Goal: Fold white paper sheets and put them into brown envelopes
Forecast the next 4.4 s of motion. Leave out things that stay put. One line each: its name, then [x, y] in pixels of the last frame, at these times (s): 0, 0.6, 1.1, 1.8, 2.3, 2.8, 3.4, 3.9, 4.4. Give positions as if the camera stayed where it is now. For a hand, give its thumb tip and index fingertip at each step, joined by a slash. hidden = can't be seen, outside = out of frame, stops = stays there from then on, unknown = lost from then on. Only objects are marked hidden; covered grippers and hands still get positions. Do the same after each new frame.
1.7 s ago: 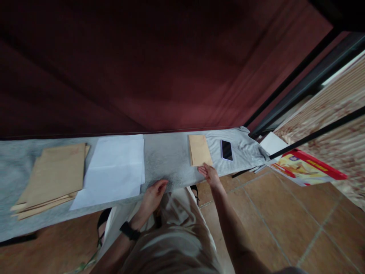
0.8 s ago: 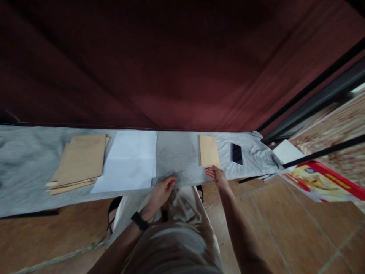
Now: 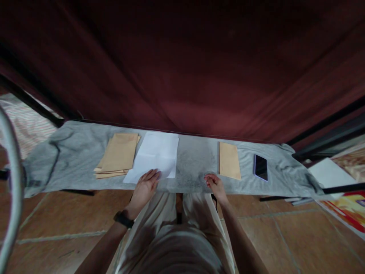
white paper sheet: [156, 155] [186, 166] [190, 160] [162, 156] [181, 160] [198, 163] stops
left hand: [158, 181]/[162, 174] [195, 193]/[200, 183] [179, 187]/[176, 170] [142, 163]/[141, 166] [140, 166]/[138, 158] [174, 177]/[177, 168] [177, 175]/[180, 167] [195, 167]/[197, 159] [192, 160]/[188, 151]
right hand: [206, 177]/[206, 177] [201, 175]/[202, 173] [204, 170]/[204, 170] [182, 163]/[181, 164] unknown

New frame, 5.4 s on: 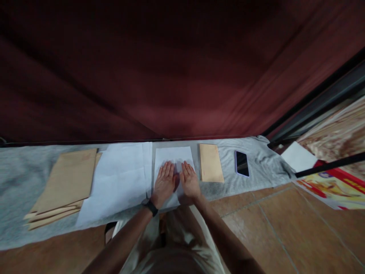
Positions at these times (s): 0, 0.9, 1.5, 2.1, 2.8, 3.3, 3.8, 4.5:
white paper sheet: [175, 172] [175, 172] [175, 172] [177, 180] [178, 174] [177, 169] stops
left hand: [175, 176]/[173, 165] [174, 192]/[175, 180] [168, 209]/[170, 194] [154, 214]/[166, 205] [157, 186]/[156, 190] [157, 176]/[156, 181] [157, 172]/[157, 175] [158, 169]/[157, 171]
right hand: [181, 174]/[182, 165] [173, 169]/[174, 160] [191, 201]/[190, 187] [200, 204]/[192, 201] [197, 184]/[195, 186] [195, 174]/[196, 175] [195, 171]/[197, 167] [194, 168]/[196, 166]

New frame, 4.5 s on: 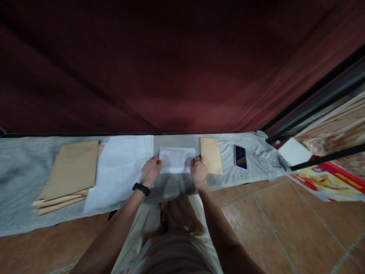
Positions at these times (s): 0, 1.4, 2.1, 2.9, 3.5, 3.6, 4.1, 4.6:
left hand: [160, 161]/[158, 163] [174, 159]/[174, 153] [174, 161]/[173, 152] [183, 161]/[181, 152] [170, 161]/[166, 153] stops
right hand: [194, 160]/[197, 159] [177, 164]/[177, 155] [179, 160]/[181, 152] [186, 162]/[189, 153] [174, 159]/[175, 151] [171, 160]/[172, 152] [181, 162]/[187, 154] [186, 171]/[192, 162]

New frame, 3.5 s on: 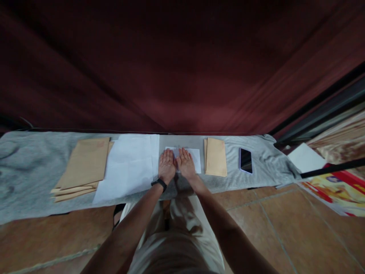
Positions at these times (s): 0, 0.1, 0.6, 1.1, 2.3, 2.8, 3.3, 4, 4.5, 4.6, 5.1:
white paper sheet: [182, 160] [182, 160] [182, 160] [182, 160] [182, 160] [181, 161] [180, 160] [176, 165] [178, 169] stops
left hand: [174, 161]/[171, 152] [173, 161]/[171, 152] [175, 160]/[171, 151] [175, 160]/[171, 151] [177, 165]/[174, 155] [169, 165]/[163, 155] [167, 159]/[164, 151] [169, 176]/[167, 178] [172, 179]/[172, 187] [175, 179]/[177, 186] [178, 172]/[179, 161]
right hand: [179, 159]/[180, 151] [176, 159]/[177, 152] [185, 162]/[191, 154] [189, 171]/[196, 162] [191, 158]/[197, 151] [189, 164]/[192, 156] [194, 168]/[188, 163] [189, 158]/[185, 152] [179, 175]/[179, 166] [179, 175]/[179, 165] [180, 165]/[178, 159]

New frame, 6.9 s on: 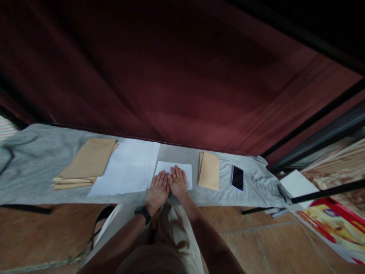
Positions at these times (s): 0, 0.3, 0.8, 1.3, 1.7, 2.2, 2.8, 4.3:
left hand: [168, 185]/[168, 175] [169, 185]/[168, 174] [169, 185]/[168, 175] [174, 174]/[172, 165] [167, 181]/[168, 169] [149, 183]/[149, 174] [152, 174]/[155, 172] [175, 181]/[177, 177]
right hand: [170, 176]/[172, 168] [182, 172]/[186, 165] [175, 178]/[177, 169] [180, 178]/[184, 169] [181, 173]/[182, 165] [185, 169]/[181, 169] [189, 159]/[186, 160] [180, 194]/[173, 187]

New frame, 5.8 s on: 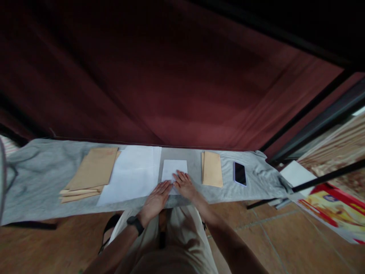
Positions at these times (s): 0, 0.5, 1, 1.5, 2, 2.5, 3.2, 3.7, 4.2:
left hand: [167, 195]/[173, 186] [167, 195]/[172, 187] [168, 192]/[172, 185] [171, 187]/[172, 183] [173, 187]/[167, 185] [175, 192]/[169, 189] [168, 191]/[169, 187] [168, 191]/[168, 188] [174, 200]/[171, 205]
right hand: [175, 183]/[174, 175] [179, 179]/[179, 171] [188, 189]/[188, 179] [187, 176]/[183, 173] [189, 173]/[194, 164] [180, 179]/[179, 170] [173, 194]/[169, 186] [189, 194]/[188, 184] [186, 193]/[186, 183]

